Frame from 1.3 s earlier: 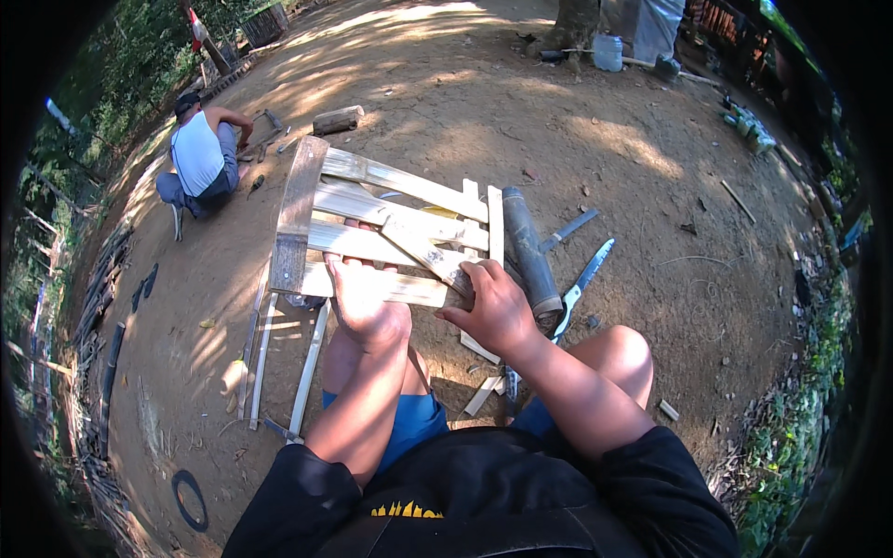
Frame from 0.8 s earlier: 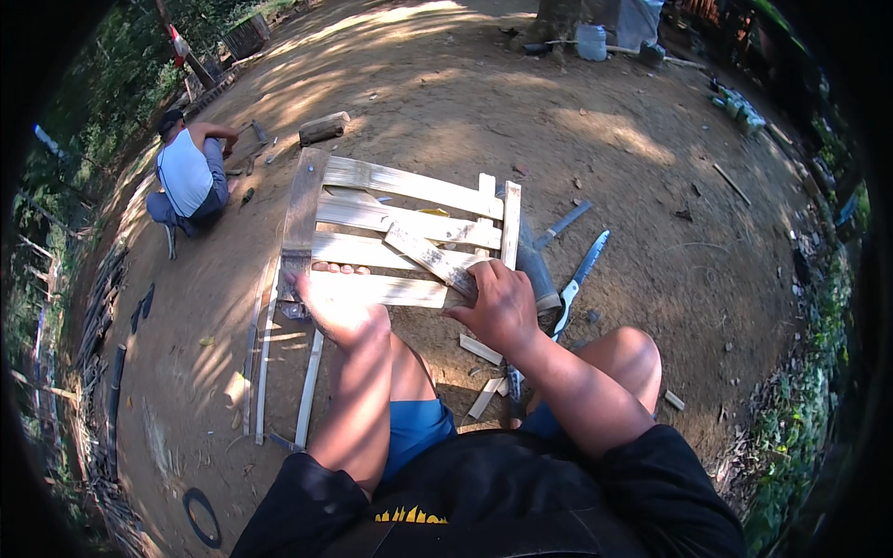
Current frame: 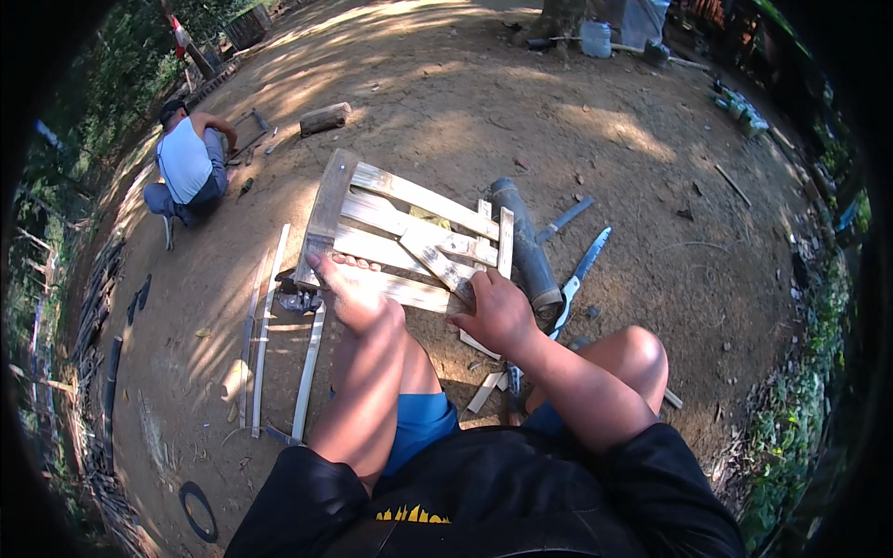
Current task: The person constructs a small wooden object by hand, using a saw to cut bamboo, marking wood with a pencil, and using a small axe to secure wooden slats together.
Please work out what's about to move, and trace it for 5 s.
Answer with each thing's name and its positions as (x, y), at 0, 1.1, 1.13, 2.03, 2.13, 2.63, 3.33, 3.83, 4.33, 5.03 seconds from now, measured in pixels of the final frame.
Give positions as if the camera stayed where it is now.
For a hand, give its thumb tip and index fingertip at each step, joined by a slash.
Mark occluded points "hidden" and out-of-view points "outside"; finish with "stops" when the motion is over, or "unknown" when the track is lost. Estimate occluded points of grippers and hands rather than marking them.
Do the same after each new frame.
slatted bamboo panel: (407, 237) (479, 236) (477, 234) (448, 223) (444, 225) (395, 218) (444, 196) (434, 241) (419, 264) (390, 278)
short flat bamboo piece: (438, 265) (497, 244) (496, 243) (472, 236) (467, 237) (433, 241) (492, 207) (469, 240) (447, 259) (431, 280)
left hand: (307, 256)/(337, 257) (498, 349)/(478, 278) (500, 347)/(480, 275) (455, 309)/(434, 261) (448, 303)/(423, 259) (293, 284)/(334, 256) (248, 346)/(303, 226) (334, 298)/(340, 276) (325, 304)/(333, 290) (299, 311)/(313, 305)
right hand: (453, 319)/(477, 286) (493, 255)/(505, 249) (492, 255)/(505, 250) (465, 246)/(482, 251) (461, 247)/(479, 252) (453, 254)/(474, 247) (509, 241)/(530, 208) (512, 248)/(527, 220) (471, 281)/(489, 242) (453, 328)/(480, 274)

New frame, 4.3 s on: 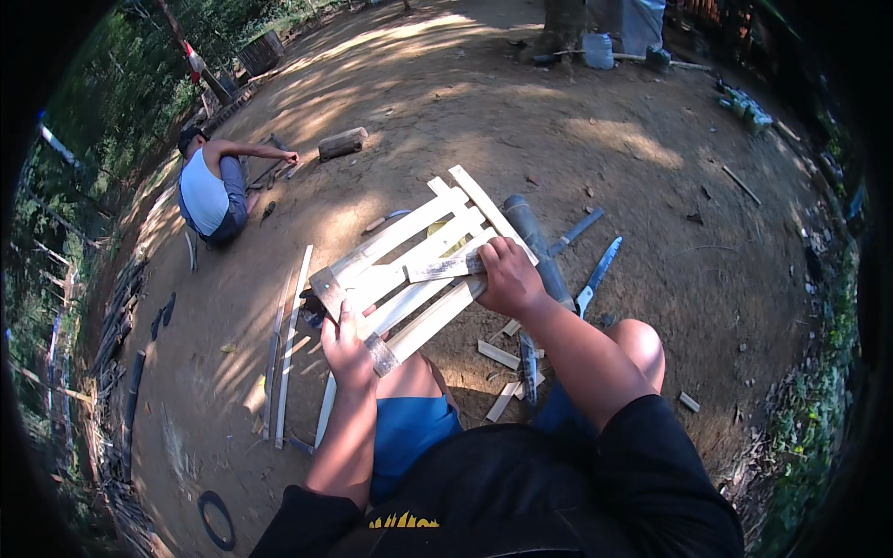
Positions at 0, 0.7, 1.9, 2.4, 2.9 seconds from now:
slatted bamboo panel: (421, 272) (397, 283) (383, 253) (387, 237) (414, 229)
short flat bamboo piece: (446, 268) (433, 285) (411, 237) (422, 231) (456, 234)
left hand: (342, 304)/(350, 294) (322, 310)/(333, 306) (312, 308)/(324, 298) (325, 321)/(323, 302) (355, 333)/(330, 296)
right hand: (468, 287)/(482, 252) (452, 326)/(474, 279) (422, 330)/(443, 279) (419, 269)/(454, 250) (459, 241)/(459, 247)

